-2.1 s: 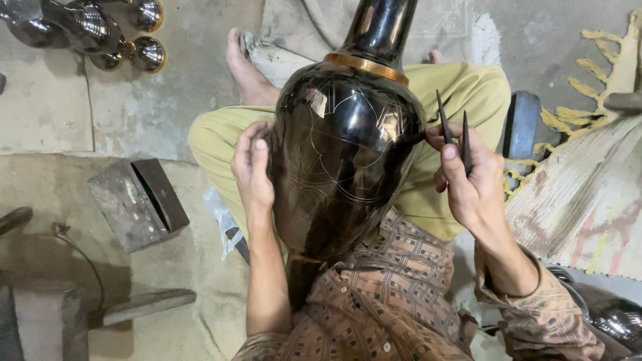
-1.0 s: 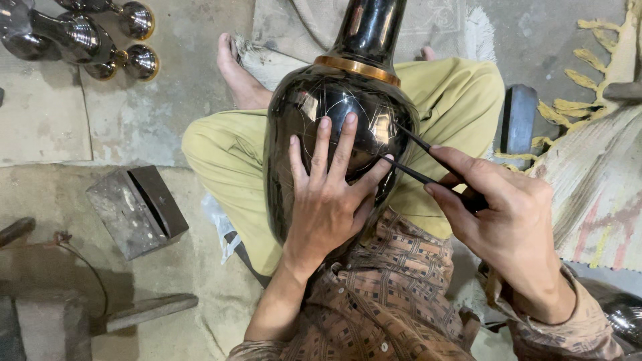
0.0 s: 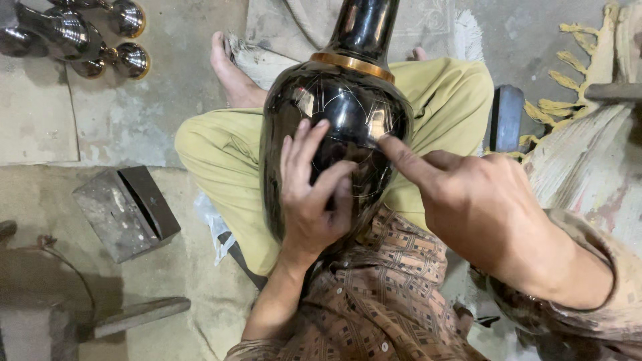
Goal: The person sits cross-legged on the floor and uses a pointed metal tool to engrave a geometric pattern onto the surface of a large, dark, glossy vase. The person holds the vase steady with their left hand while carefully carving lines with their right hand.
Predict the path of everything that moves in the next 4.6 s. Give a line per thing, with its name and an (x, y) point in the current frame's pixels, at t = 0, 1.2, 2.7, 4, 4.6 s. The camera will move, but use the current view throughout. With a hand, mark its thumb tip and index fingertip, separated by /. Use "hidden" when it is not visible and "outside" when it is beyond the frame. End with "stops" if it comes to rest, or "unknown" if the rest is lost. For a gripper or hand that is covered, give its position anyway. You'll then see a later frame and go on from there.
pointed metal divider compass: (396, 160) (398, 190) (396, 189) (404, 182) (434, 164)
left hand: (344, 174)/(350, 159) (313, 170)/(330, 137) (347, 171)/(380, 136) (342, 175)/(378, 139) (335, 177)/(341, 126)
right hand: (442, 178)/(392, 139) (418, 208)/(366, 184) (432, 200)/(394, 163) (448, 178)/(393, 151) (441, 184)/(417, 126)

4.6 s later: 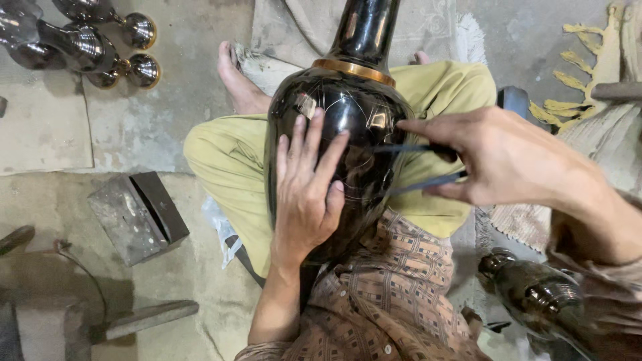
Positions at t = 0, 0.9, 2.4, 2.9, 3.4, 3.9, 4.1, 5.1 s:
pointed metal divider compass: (433, 165) (435, 105) (418, 161) (417, 162) (399, 158) (379, 181) (376, 177) (394, 190)
left hand: (336, 179)/(340, 129) (261, 140)/(273, 136) (377, 189)/(384, 151) unknown
right hand: (441, 185)/(416, 129) (423, 114)/(422, 102) (417, 182)/(413, 139) (418, 183)/(412, 141) (410, 173)/(390, 132) (398, 197)/(354, 169) (390, 192)/(354, 165) (418, 189)/(371, 172)

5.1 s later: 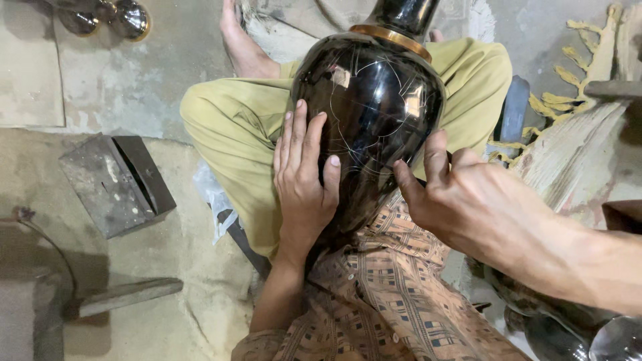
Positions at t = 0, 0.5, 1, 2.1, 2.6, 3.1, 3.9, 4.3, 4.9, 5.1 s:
pointed metal divider compass: (417, 174) (418, 170) (417, 169) (426, 160) (446, 169) (447, 163) (423, 147) (407, 142) stops
left hand: (332, 155)/(318, 112) (329, 152)/(314, 112) (331, 151)/(314, 111) (332, 153)/(315, 114) (414, 190)/(403, 108) (472, 168)/(468, 88) (397, 183)/(347, 99) (402, 177)/(355, 99) stops
right hand: (445, 174)/(392, 155) (440, 186)/(419, 125) (450, 176)/(418, 129) (479, 157)/(425, 132) (437, 184)/(432, 122) (445, 184)/(461, 175) (429, 168)/(465, 162) (438, 156)/(466, 176) (433, 163)/(467, 181) (430, 165)/(466, 179)

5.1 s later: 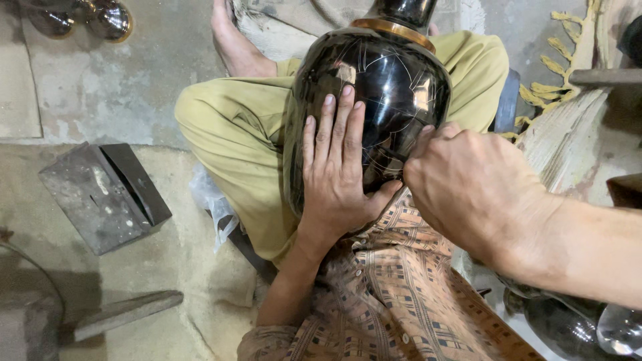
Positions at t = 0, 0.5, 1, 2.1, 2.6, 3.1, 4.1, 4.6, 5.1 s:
large glossy black vase with copper collar: (367, 119) (366, 119) (367, 119) (368, 116) (373, 113) (378, 111) (378, 114) (377, 127) (353, 137)
pointed metal divider compass: (404, 144) (407, 147) (419, 144) (419, 145) (428, 151) (431, 166) (430, 160) (498, 33) (473, 93)
left hand: (405, 177)/(354, 100) (396, 178)/(352, 103) (395, 184)/(352, 104) (391, 181)/(348, 97) (393, 179)/(340, 94) (394, 181)/(341, 96) (385, 182)/(339, 94) (354, 158)/(300, 88) (258, 124)/(285, 116)
right hand: (434, 166)/(470, 180) (435, 157)/(450, 132) (445, 169)/(483, 172) (435, 165)/(413, 139) (446, 177)/(407, 149) (460, 169)/(429, 124) (476, 155)/(435, 129) (463, 57)/(474, 29) (464, 99)/(456, 99)

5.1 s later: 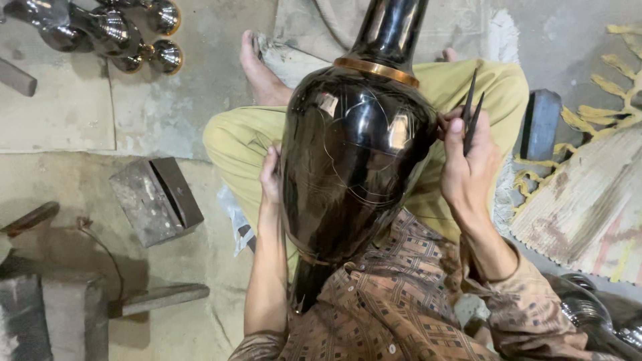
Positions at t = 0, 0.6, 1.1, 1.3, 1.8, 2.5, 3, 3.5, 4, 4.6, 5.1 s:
pointed metal divider compass: (470, 115) (482, 159) (469, 182) (466, 182) (464, 181) (462, 181) (446, 174) (413, 180) (412, 182) (424, 188) (421, 196)
left hand: (270, 146)/(298, 137) (320, 176)/(309, 149) (403, 206)/(413, 172) (401, 206)/(414, 170) (401, 204)/(414, 170) (402, 203)/(414, 168) (391, 206)/(396, 163) (371, 201)/(321, 132) (370, 199)/(319, 131) (368, 201)/(320, 128) (364, 204)/(320, 128)
right hand: (459, 122)/(455, 121) (458, 167)/(459, 148) (460, 202)/(478, 162) (457, 204)/(469, 163) (454, 203)/(467, 162) (455, 203)/(464, 164) (454, 197)/(449, 155) (427, 217)/(388, 183) (430, 223)/(391, 184) (450, 214)/(400, 191) (449, 216)/(419, 169)

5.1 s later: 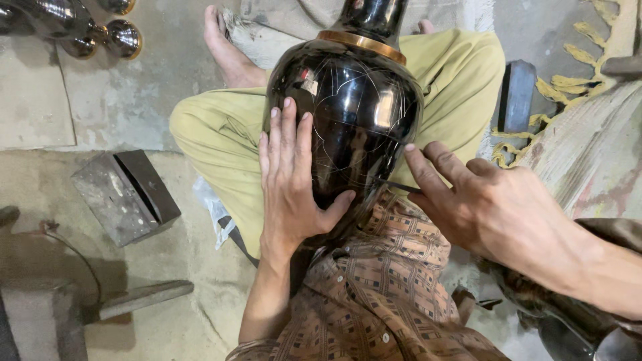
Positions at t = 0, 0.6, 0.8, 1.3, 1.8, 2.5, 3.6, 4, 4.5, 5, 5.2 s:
large glossy black vase with copper collar: (341, 131) (342, 129) (341, 129) (341, 131) (344, 139) (339, 144) (350, 141) (350, 142) (349, 145) (339, 141) (345, 140)
pointed metal divider compass: (409, 179) (411, 177) (413, 173) (413, 169) (486, 65) (454, 92) (470, 165) (463, 166) (480, 158) (453, 128) (457, 146)
left hand: (351, 190)/(300, 111) (348, 191)/(298, 111) (349, 191)/(299, 111) (347, 191)/(297, 111) (325, 172)/(269, 101) (258, 135)/(276, 131) (390, 196)/(404, 167) (391, 193)/(418, 150) (294, 165)/(274, 106) (257, 155)/(270, 110) (263, 138)/(284, 115)
right hand: (438, 200)/(406, 151) (444, 188)/(409, 149) (444, 182)/(408, 145) (448, 170)/(407, 149) (468, 97)/(469, 58) (449, 103)/(442, 90) (465, 187)/(476, 147) (459, 190)/(470, 148) (455, 165)/(476, 158) (440, 139)/(440, 140) (433, 158)/(442, 152)

